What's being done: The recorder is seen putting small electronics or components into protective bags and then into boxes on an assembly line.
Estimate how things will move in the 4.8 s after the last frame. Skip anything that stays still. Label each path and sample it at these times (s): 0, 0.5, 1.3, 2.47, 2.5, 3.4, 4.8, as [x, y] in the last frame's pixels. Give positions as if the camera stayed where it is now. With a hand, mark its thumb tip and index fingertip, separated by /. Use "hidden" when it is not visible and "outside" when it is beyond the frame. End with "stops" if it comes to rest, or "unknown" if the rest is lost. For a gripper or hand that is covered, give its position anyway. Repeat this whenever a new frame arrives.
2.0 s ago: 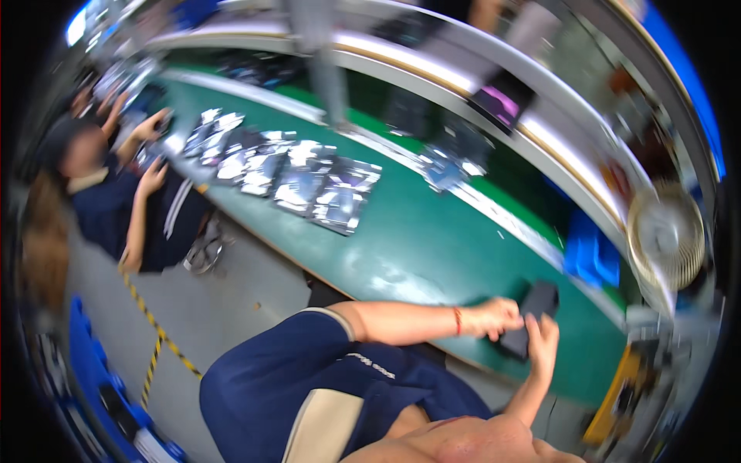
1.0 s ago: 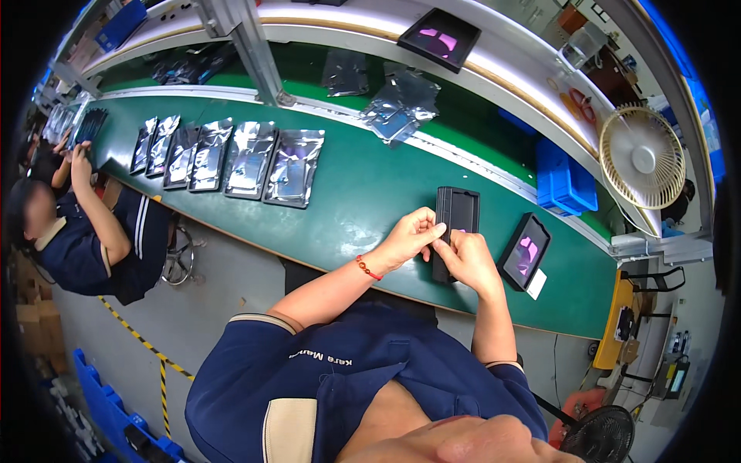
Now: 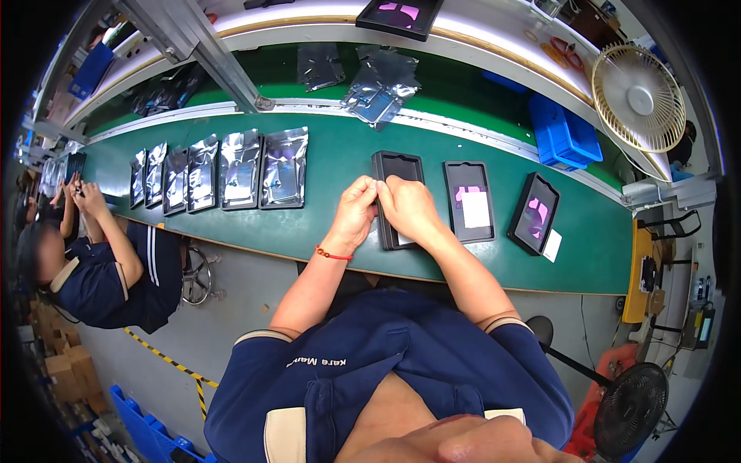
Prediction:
black tray with pink insert: [399, 199] [413, 188] [421, 197] [478, 212] stops
black tray with pink insert: hidden [365, 194] [339, 190] [358, 195] [360, 194] [414, 189] [414, 189]
black tray with pink insert: hidden hidden hidden [336, 190] [335, 187] [357, 178] [378, 194]
left hand: [375, 183]/[377, 191] [344, 174]/[348, 183] [318, 173]/[322, 181] [313, 173]/[320, 175] [311, 172]/[318, 174] [309, 175]/[314, 184] [326, 92]/[330, 73]
right hand: [378, 186]/[392, 197] [395, 171]/[405, 186] [434, 220]/[436, 203] [361, 182]/[376, 192] [362, 183]/[376, 192] [348, 173]/[359, 187] [395, 195]/[389, 167]

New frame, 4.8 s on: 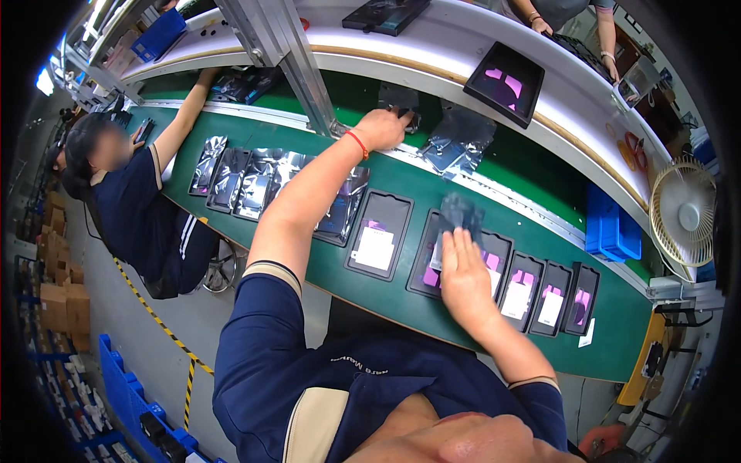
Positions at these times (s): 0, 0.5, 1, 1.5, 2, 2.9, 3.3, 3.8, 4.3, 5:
black tray with pink insert: [521, 292] [521, 292] [521, 292] [521, 292] [521, 292] [521, 292] [520, 286] [508, 284] [460, 252] [453, 256]
black tray with pink insert: [492, 266] [492, 266] [492, 266] [490, 269] [479, 271] [464, 265] [394, 235] stops
black tray with pink insert: [434, 255] [436, 252] [341, 211] stops
black tray with pink insert: [379, 234] [379, 234] [382, 237] [294, 204] stops
small white card: [587, 333] [587, 333] [587, 333] [587, 333] [587, 333] [587, 333] [587, 333] [587, 333] [582, 331] [568, 357]
silver antistatic bag with part: [459, 226] [441, 242] [344, 206] stops
silver antistatic bag with part: [399, 109] [380, 224] [385, 229] [295, 199] stops
silver antistatic bag with part: hidden [455, 143] [462, 136] [491, 262] [480, 264] [467, 257] [397, 230] stops
silver antistatic bag with part: hidden [398, 101] [398, 101] [402, 110] [389, 101] [422, 110] [535, 280] [519, 279] [468, 243] [457, 245]
left hand: [400, 130]/[407, 111] [365, 238]/[388, 217] [393, 243]/[391, 218] [411, 129]/[405, 98] [403, 118]/[407, 97] [414, 92]/[411, 95] [522, 295]/[527, 284] [505, 322]/[515, 290] [456, 290]/[464, 254] [498, 333]/[510, 312]
right hand: [449, 259]/[452, 231] [410, 270]/[431, 248] [447, 163]/[446, 137] [474, 299]/[481, 267] [428, 304]/[463, 270] [428, 293]/[458, 261] [517, 325]/[524, 316] [535, 328]/[549, 320] [574, 337]/[589, 332] [559, 362]/[575, 358]

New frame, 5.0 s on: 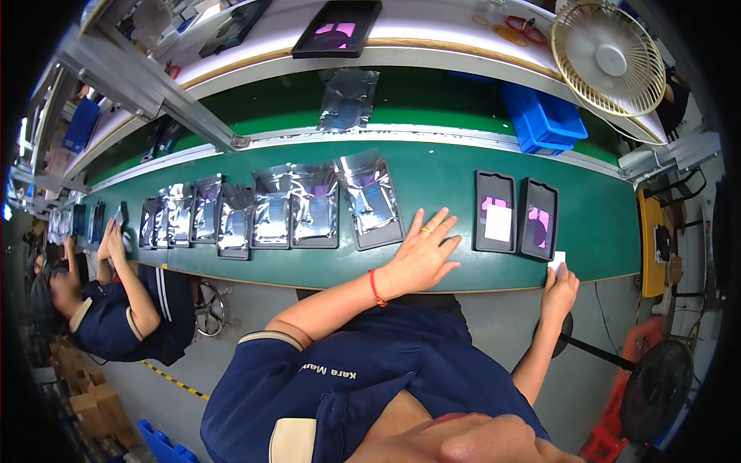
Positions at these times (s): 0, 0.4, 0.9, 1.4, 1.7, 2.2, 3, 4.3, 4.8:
black tray with pink insert: [494, 212] [492, 209] [461, 214] [454, 216] [454, 216] [448, 213] [386, 190] [362, 195] [362, 195]
black tray with pink insert: [373, 208] [373, 208] [373, 208] [368, 206] [366, 200] [314, 205] stops
black tray with pink insert: [538, 220] [538, 220] [538, 220] [538, 220] [538, 220] [538, 220] [538, 220] [506, 213] [491, 218]
small white card: [557, 263] [556, 273] [566, 271] [548, 217] [552, 212] [532, 221] [532, 221] [511, 212] [496, 211]
silver antistatic bag with part: [369, 197] [369, 197] [369, 197] [363, 192] [364, 188] [312, 194] stops
silver antistatic bag with part: [347, 101] [347, 101] [347, 101] [347, 101] [347, 101] [336, 105] [384, 181] [362, 190] [362, 190]
left hand: [456, 265]/[459, 239] [475, 263]/[484, 235] [449, 266]/[453, 241] [408, 246]/[394, 211] [420, 245]/[415, 217] [357, 136]/[351, 110] [378, 208]/[391, 181] [488, 216]/[483, 218] [478, 212]/[470, 221]
right hand: [549, 271]/[564, 261] [541, 285]/[563, 270] [568, 279]/[573, 272] [561, 224]/[564, 212] [555, 219]/[556, 211] [440, 265]/[446, 220] [403, 226]/[405, 198] [500, 225]/[508, 242] [486, 215]/[493, 235]

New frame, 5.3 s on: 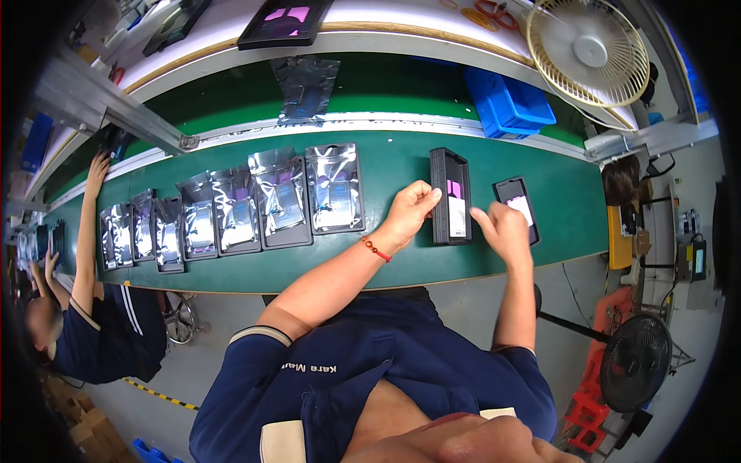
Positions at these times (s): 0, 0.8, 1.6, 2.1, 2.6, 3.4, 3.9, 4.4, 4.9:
black tray with pink insert: [516, 211] [538, 249] stops
black tray with pink insert: [452, 197] [486, 204] [526, 233] stops
black tray with pink insert: hidden [441, 201] [380, 236] [373, 239] [453, 209] [479, 242] stops
black tray with pink insert: hidden hidden hidden hidden [390, 192] [416, 192] [452, 203] stops
black tray with pink insert: hidden hidden hidden hidden hidden [383, 222] [379, 230] [358, 244] [329, 242]
small white card: [520, 211] [540, 248] stops
left hand: [438, 190]/[435, 200] [415, 183]/[416, 191] [405, 188]/[406, 198] [406, 189]/[406, 199] [377, 183]/[380, 195] [372, 195]/[375, 203] [373, 194]/[378, 204] [383, 185]/[389, 195] [384, 189]/[392, 196]
right hand: [471, 211]/[490, 221] [450, 198]/[466, 211] [412, 186]/[418, 201] [412, 187]/[416, 201] [444, 192]/[457, 201] [413, 187]/[418, 202] [402, 196]/[421, 205] [389, 188]/[395, 195] [385, 191]/[404, 202]

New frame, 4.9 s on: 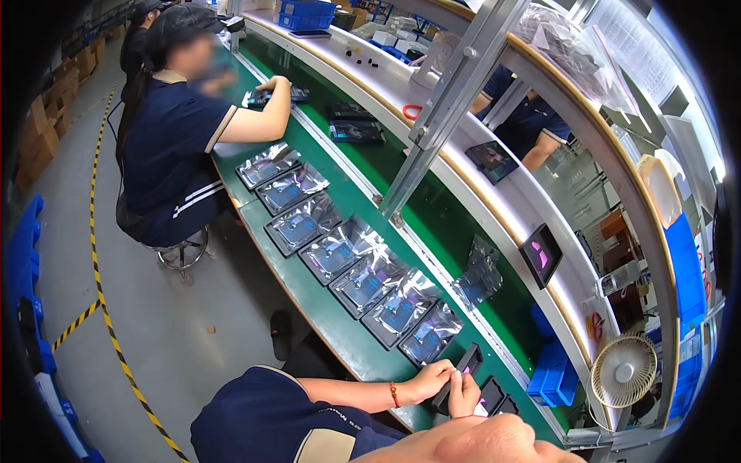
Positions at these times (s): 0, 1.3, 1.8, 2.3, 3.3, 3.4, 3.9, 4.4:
black tray with pink insert: [459, 377] [474, 390] [481, 390] [501, 390] [500, 402] stops
silver antistatic bag with part: [478, 273] [478, 273] [478, 273] [478, 273] [481, 277] [482, 277] [457, 362] [458, 362]
left hand: [455, 370]/[454, 378] [447, 367]/[447, 375] [442, 369]/[442, 374] [432, 358]/[433, 366] [421, 384]/[435, 369] [419, 384]/[436, 368] [431, 378]/[446, 352] [430, 375]/[439, 361]
right hand: [458, 372]/[457, 387] [462, 377]/[454, 389] [449, 374]/[446, 385] [472, 378]/[467, 391] [452, 294]/[473, 275] [456, 296]/[473, 277] [440, 379]/[451, 361] [412, 389]/[437, 368]

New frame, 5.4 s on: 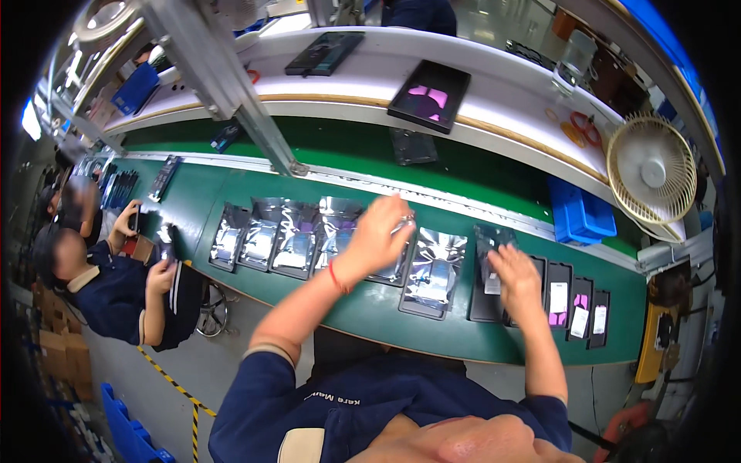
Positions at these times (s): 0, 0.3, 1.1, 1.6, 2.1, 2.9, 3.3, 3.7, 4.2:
black tray with pink insert: [580, 308] [580, 308] [584, 303] [571, 298] [548, 284] stops
black tray with pink insert: [558, 295] [558, 295] [565, 292] [546, 284] [546, 284] [546, 284] [546, 284] [537, 283] [521, 279]
black tray with pink insert: [534, 284] [534, 284] [534, 284] [509, 280] [496, 268] [499, 266] [499, 266] [499, 266] [481, 258]
black tray with pink insert: [490, 285] [495, 288] [471, 273] stops
silver antistatic bag with part: [494, 257] [492, 276] [475, 265] stops
silver antistatic bag with part: [413, 146] [414, 150] [538, 271] [514, 274] [503, 262] [510, 260] [510, 260] [510, 260] [491, 253]
silver antistatic bag with part: hidden hidden [444, 156] [444, 156] [444, 156] [431, 153] [494, 195] [571, 278] [550, 277]
left hand: [410, 224]/[408, 210] [416, 169]/[409, 137] [514, 289]/[535, 266] [513, 319]/[521, 284] [495, 287]/[495, 255] [416, 131]/[404, 116] [447, 174]/[447, 163] [505, 272]/[507, 257] [491, 295]/[494, 269]
right hand: [501, 267]/[491, 251] [453, 327]/[478, 287] [556, 306]/[568, 299] [556, 311]/[568, 304] [537, 301]/[553, 292] [535, 303]/[561, 292] [527, 307]/[547, 296] [515, 301]/[515, 287] [475, 310]/[496, 279]

